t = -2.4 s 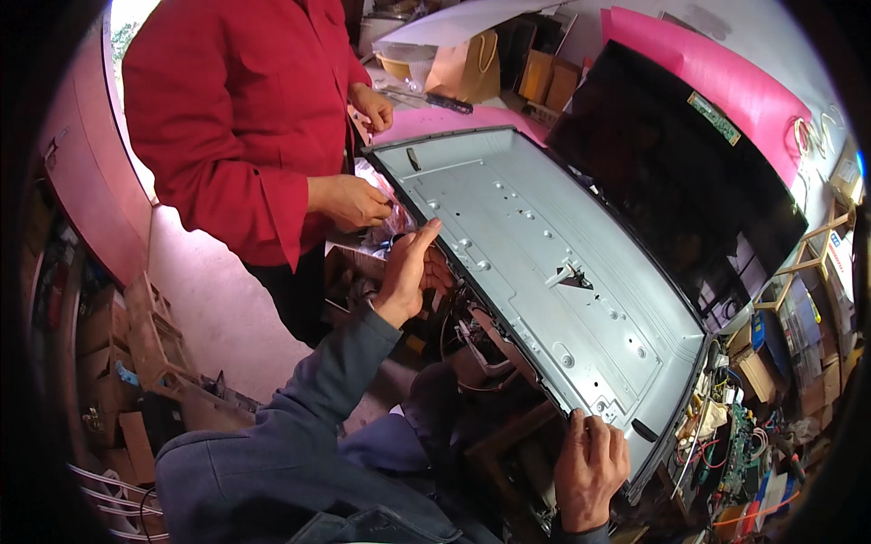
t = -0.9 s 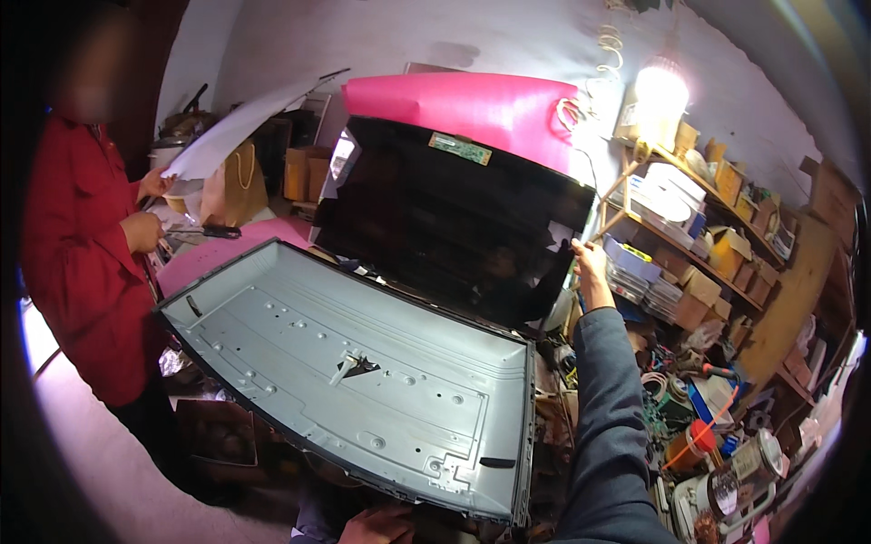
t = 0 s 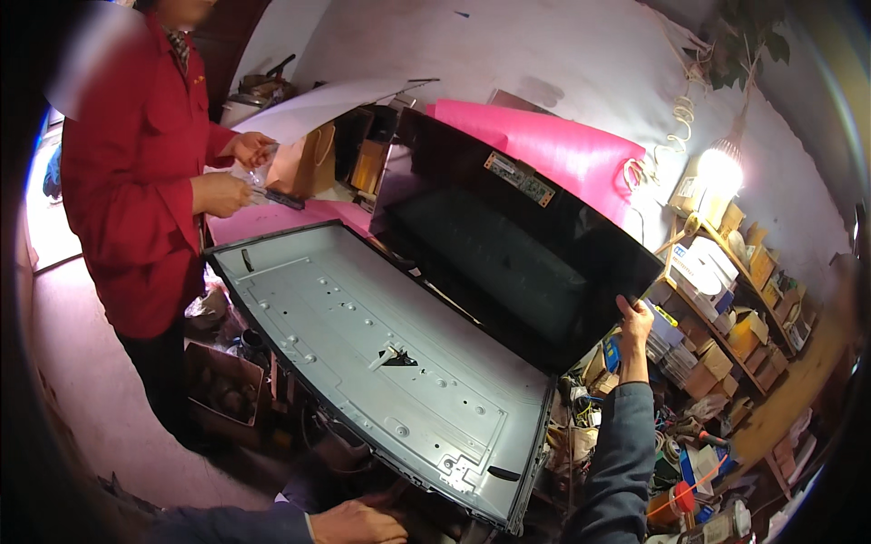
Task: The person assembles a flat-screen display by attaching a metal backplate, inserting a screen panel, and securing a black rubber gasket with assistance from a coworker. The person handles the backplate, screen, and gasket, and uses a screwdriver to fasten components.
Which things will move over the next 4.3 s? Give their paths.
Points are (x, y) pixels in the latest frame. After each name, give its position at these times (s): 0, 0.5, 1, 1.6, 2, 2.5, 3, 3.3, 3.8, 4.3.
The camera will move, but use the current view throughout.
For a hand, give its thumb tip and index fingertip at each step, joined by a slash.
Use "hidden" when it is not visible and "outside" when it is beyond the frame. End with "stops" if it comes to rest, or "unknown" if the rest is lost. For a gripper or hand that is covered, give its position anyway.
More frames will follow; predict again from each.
black glass screen panel with attached circuit board: (504, 245) (467, 272) (456, 286) (446, 285) (421, 314) (399, 347) (395, 347) (397, 343) (396, 341) (407, 362)
left hand: (400, 542)/(403, 532) (368, 157)/(370, 195) (360, 202)/(360, 205) (340, 212)/(353, 205) (289, 221)/(305, 214) (248, 275)/(262, 268) (252, 285)/(261, 278) (254, 286)/(263, 281) (258, 289)/(265, 283) (247, 284)/(257, 273)
right hand: (617, 296)/(620, 297) (605, 345)/(610, 339) (593, 373)/(600, 370) (606, 394)/(601, 386) (607, 421)/(596, 409) (565, 459)/(562, 430) (555, 456)/(553, 429) (556, 455)/(553, 427) (552, 450)/(549, 423) (539, 446)/(540, 425)

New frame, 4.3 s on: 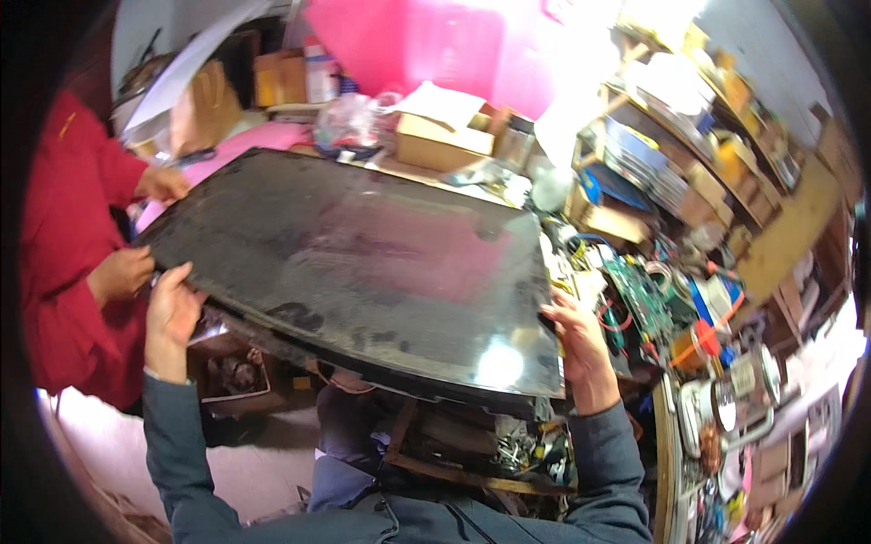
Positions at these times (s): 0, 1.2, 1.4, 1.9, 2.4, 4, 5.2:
black glass screen panel with attached circuit board: (374, 258) (385, 266) (386, 267) (394, 270) (364, 278) (398, 278) (398, 276)
left hand: (187, 264)/(193, 247) (181, 255)/(187, 243) (181, 260)/(188, 249) (209, 296)/(218, 286) (211, 285)/(218, 285) (205, 295)/(198, 308) (268, 350)/(267, 358)
right hand: (546, 310)/(540, 285) (543, 333)/(548, 291) (542, 333)/(548, 287) (545, 332)/(551, 287) (555, 333)/(557, 288) (549, 335)/(547, 310) (548, 336)/(548, 312)

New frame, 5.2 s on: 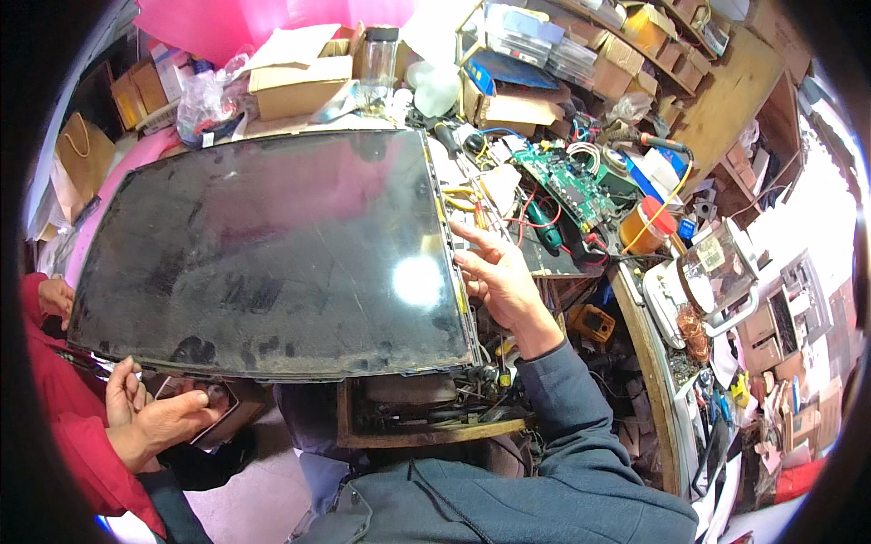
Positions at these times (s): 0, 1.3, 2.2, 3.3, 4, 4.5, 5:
black glass screen panel with attached circuit board: (265, 249) (193, 267) (193, 267) (212, 268) (194, 279) (211, 269) (211, 264)
left hand: (187, 382)/(192, 390) (105, 339)/(108, 338) (83, 342)/(86, 340) (128, 393)/(132, 393) (139, 368)/(142, 361) (130, 367)/(144, 365) (130, 369)/(143, 358)
right hand: (457, 256)/(453, 225) (464, 251)/(460, 223) (471, 245)/(459, 223) (399, 251)/(377, 221) (337, 371)/(323, 349) (347, 365)/(313, 346) (343, 367)/(309, 350)

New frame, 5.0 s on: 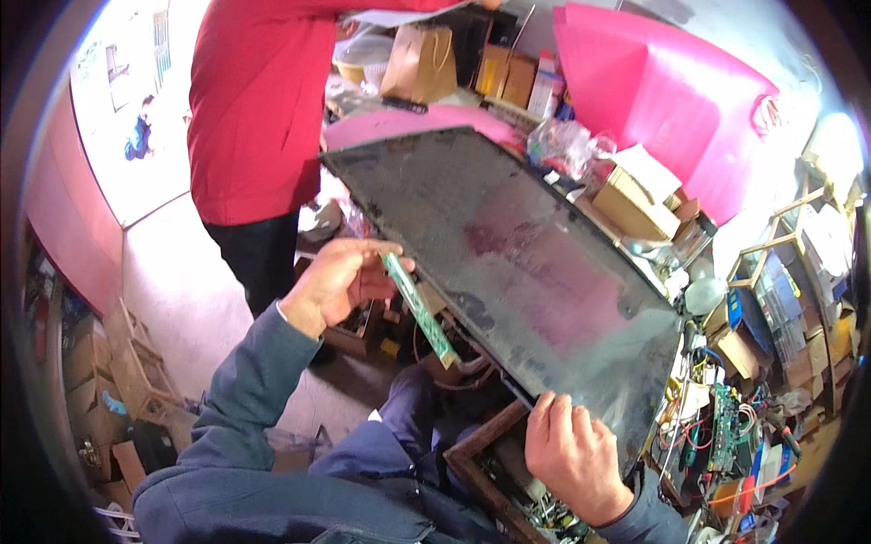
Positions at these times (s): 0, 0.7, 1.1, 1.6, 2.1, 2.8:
left hand: (381, 245)/(399, 253) (390, 253)/(393, 253) (386, 233)/(391, 239) (415, 214)/(416, 212) stops
right hand: (559, 423)/(559, 395) (554, 424)/(557, 401) (562, 417)/(567, 399) (567, 416)/(570, 386) (575, 411)/(588, 374) (574, 410)/(588, 373)

